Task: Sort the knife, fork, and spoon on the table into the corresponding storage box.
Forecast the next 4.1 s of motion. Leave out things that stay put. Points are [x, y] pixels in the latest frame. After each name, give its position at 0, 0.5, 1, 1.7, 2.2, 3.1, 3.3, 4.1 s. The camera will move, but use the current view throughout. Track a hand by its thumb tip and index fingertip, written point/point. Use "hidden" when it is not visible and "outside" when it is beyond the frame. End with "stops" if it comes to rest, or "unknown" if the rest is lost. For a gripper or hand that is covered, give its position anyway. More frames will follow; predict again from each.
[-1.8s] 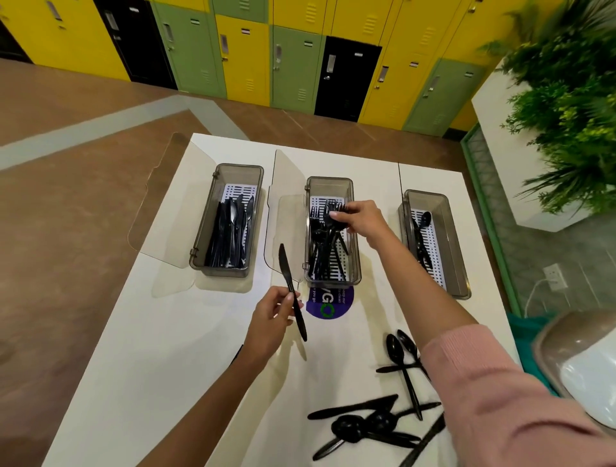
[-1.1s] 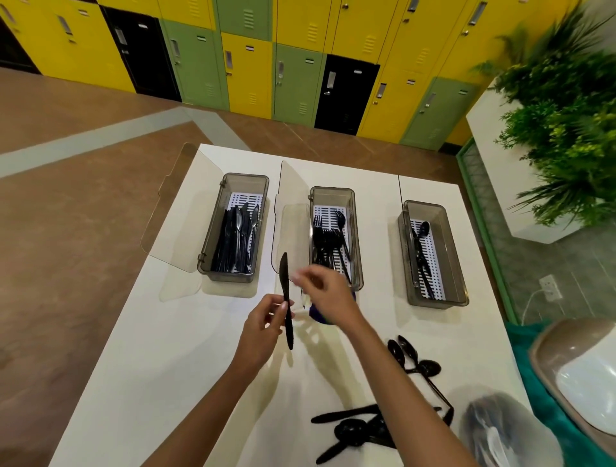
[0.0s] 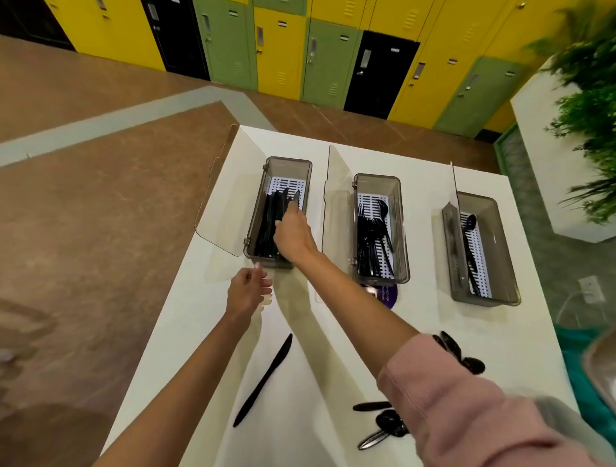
black plastic knife: [265, 378] [275, 361] [285, 380] [357, 405] [342, 395] [377, 396] [381, 411] [381, 418]
bunch of black plastic spoons and knives: [390, 425] [390, 425] [390, 425] [412, 418] [402, 401] [415, 371] [407, 386] [393, 380]
black plastic spoon: [443, 364] [443, 364] [443, 364] [412, 373] hidden hidden hidden hidden
left hand: [257, 263]/[264, 276] [288, 351]/[263, 345] [297, 371]/[287, 362] [401, 437]/[387, 393] [374, 396]/[365, 381] [372, 398]/[371, 403] [407, 399]/[394, 404] [406, 395]/[414, 384]
right hand: [282, 227]/[290, 205] [353, 345]/[346, 339] [458, 416]/[458, 387] [428, 387]/[421, 372] [407, 423]/[413, 380] [416, 373]/[421, 361] [403, 372]/[406, 363] [406, 371]/[390, 368]

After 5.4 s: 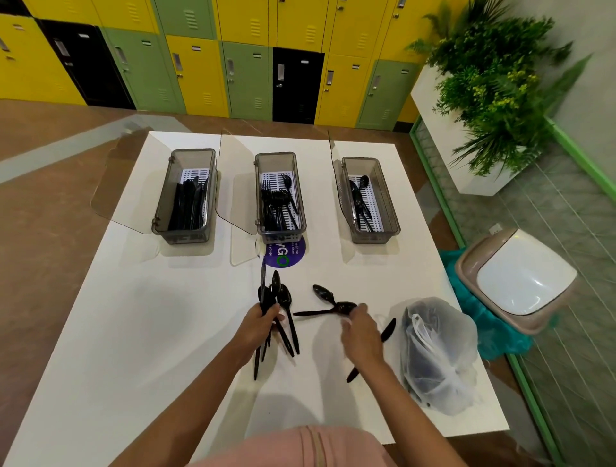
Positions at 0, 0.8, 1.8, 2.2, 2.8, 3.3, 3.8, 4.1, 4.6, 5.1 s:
black plastic knife: [372, 350] [349, 354] [326, 337] [317, 333] [318, 319] [307, 300] [246, 294] [189, 265] [149, 194] hidden
bunch of black plastic spoons and knives: [269, 316] [278, 306] [294, 302] [274, 301] [256, 299] [237, 302] [214, 305] [157, 297] [137, 284] [189, 280]
black plastic spoon: [335, 302] [335, 302] [335, 302] [335, 302] [335, 302] [267, 285] [159, 256] [66, 234] [20, 206] [156, 227]
black plastic spoon: [325, 311] [325, 311] [325, 311] [325, 311] [325, 311] [261, 284] [117, 243] outside outside [39, 175]
left hand: [277, 304]/[281, 312] [285, 318]/[276, 312] [294, 317]/[288, 309] [287, 295]/[284, 302] [268, 283]/[273, 290] [248, 288]/[255, 297] [234, 304]/[236, 303] [184, 296]/[174, 298] [172, 284]/[161, 283] [215, 281]/[201, 284]
right hand: [346, 318]/[350, 312] [342, 334]/[353, 320] [318, 315]/[312, 319] [309, 316]/[303, 315] [304, 306]/[303, 308] [289, 292]/[294, 297] [231, 285]/[232, 291] [202, 262]/[195, 259] [162, 206]/[173, 190] [221, 230]/[217, 236]

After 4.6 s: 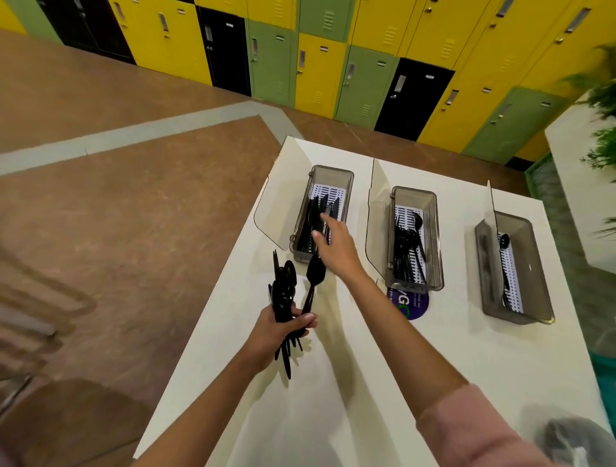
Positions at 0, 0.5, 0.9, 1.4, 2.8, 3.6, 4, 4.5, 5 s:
bunch of black plastic spoons and knives: [285, 310] [335, 323] [390, 337] [427, 341] [460, 329] [467, 334] [464, 342] [458, 325] [454, 319]
black plastic spoon: [312, 287] [394, 317] [493, 360] [545, 378] [576, 294] [572, 280] hidden hidden hidden
black plastic spoon: [312, 287] [460, 344] outside outside outside hidden hidden hidden hidden
pair of black plastic spoons: hidden hidden hidden hidden hidden hidden [507, 319] [536, 299] [534, 281]
left hand: [313, 318]/[309, 318] [359, 332]/[348, 333] [415, 342]/[412, 347] [450, 342]/[438, 354] [481, 325]/[480, 338] [473, 335]/[491, 343] [473, 328]/[482, 345] [467, 319]/[473, 335] [463, 320]/[472, 324]
right hand: [314, 232]/[323, 215] [371, 277]/[364, 280] [427, 291]/[420, 300] [460, 304]/[456, 319] [556, 257]/[548, 262] [493, 310]/[487, 294] [484, 311]/[484, 308] [553, 277]/[548, 279] [537, 260]/[538, 252]

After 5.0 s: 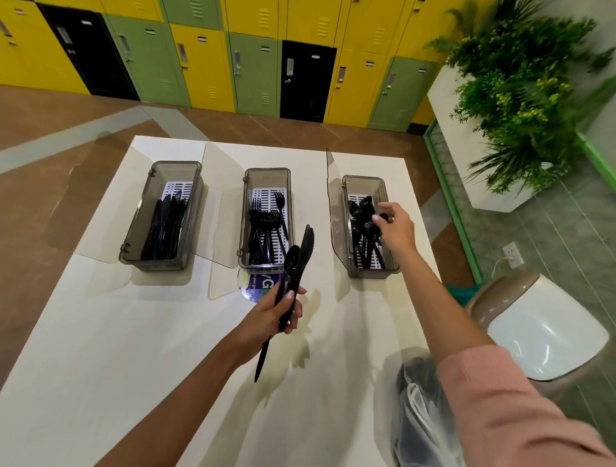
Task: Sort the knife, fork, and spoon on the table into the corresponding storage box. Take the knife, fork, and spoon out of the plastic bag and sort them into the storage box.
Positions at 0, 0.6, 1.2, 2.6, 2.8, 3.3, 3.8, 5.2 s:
bunch of black plastic spoons and knives: [287, 294] [299, 294] [293, 311] [143, 289] [111, 227] [149, 220] hidden hidden
black plastic spoon: [291, 274] [305, 271] [381, 215] hidden hidden hidden hidden hidden
pair of black plastic knives: [299, 268] [313, 274] [315, 287] [183, 278] [151, 211] [173, 219] hidden hidden
left hand: [295, 292]/[307, 294] [308, 295]/[321, 292] [303, 304]/[321, 305] [142, 251]/[159, 265] [115, 193]/[123, 205] [148, 215]/[145, 213] [155, 248]/[160, 225] [401, 389]/[422, 379]
right hand: [376, 216]/[379, 207] [325, 254]/[318, 248] [392, 197]/[383, 197] [169, 257]/[172, 261] [138, 193]/[135, 193] [174, 215]/[177, 210] [189, 242]/[181, 234] [432, 422]/[433, 409]

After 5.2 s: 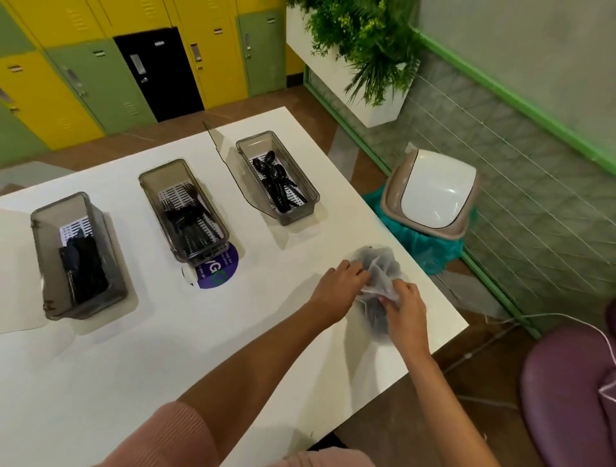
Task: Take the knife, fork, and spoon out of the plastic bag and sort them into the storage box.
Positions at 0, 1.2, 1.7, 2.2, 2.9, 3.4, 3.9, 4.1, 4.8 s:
translucent plastic bag: [377, 291] [227, 334] [229, 331] [222, 335] [219, 337] [222, 335] [219, 333] [218, 334] [211, 332]
clear hinged box lid: [183, 210] [183, 210] [178, 209] [116, 220] stops
left hand: [355, 282]/[366, 267] [226, 331]/[208, 296] [221, 320]/[214, 305] [215, 325]/[208, 312] [204, 321]/[200, 316] [216, 325]/[185, 308] [188, 328]/[175, 327] [188, 332]/[180, 320] [165, 308]/[152, 320]
right hand: [385, 291]/[383, 282] [213, 254]/[219, 250] [214, 227]/[218, 223] [113, 267]/[128, 257] [206, 323]/[208, 308] [213, 306]/[215, 299] [239, 317]/[247, 305] [232, 315]/[242, 308] [250, 285]/[256, 287]

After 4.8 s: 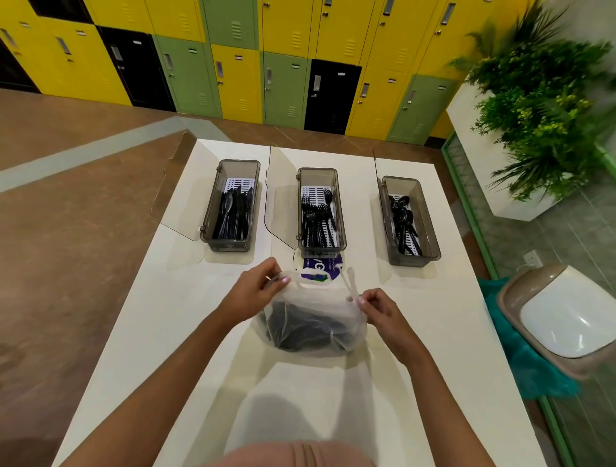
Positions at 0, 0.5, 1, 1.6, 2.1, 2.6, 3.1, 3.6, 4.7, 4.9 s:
left hand: [290, 278]/[279, 282] [301, 257]/[293, 261] [285, 237]/[292, 258] [286, 290]/[302, 279] [279, 312]/[278, 276] [273, 296]/[282, 275] [277, 289]/[287, 270] [278, 289]/[289, 262] [272, 296]/[286, 269] [270, 295]/[286, 267]
right hand: [356, 299]/[359, 304] [353, 267]/[351, 275] [324, 292]/[330, 292] [331, 318]/[323, 277] [335, 293]/[340, 268] [317, 308]/[316, 298] [302, 279]/[309, 279] [307, 265]/[300, 267] [301, 330]/[307, 309] [304, 331]/[305, 317]

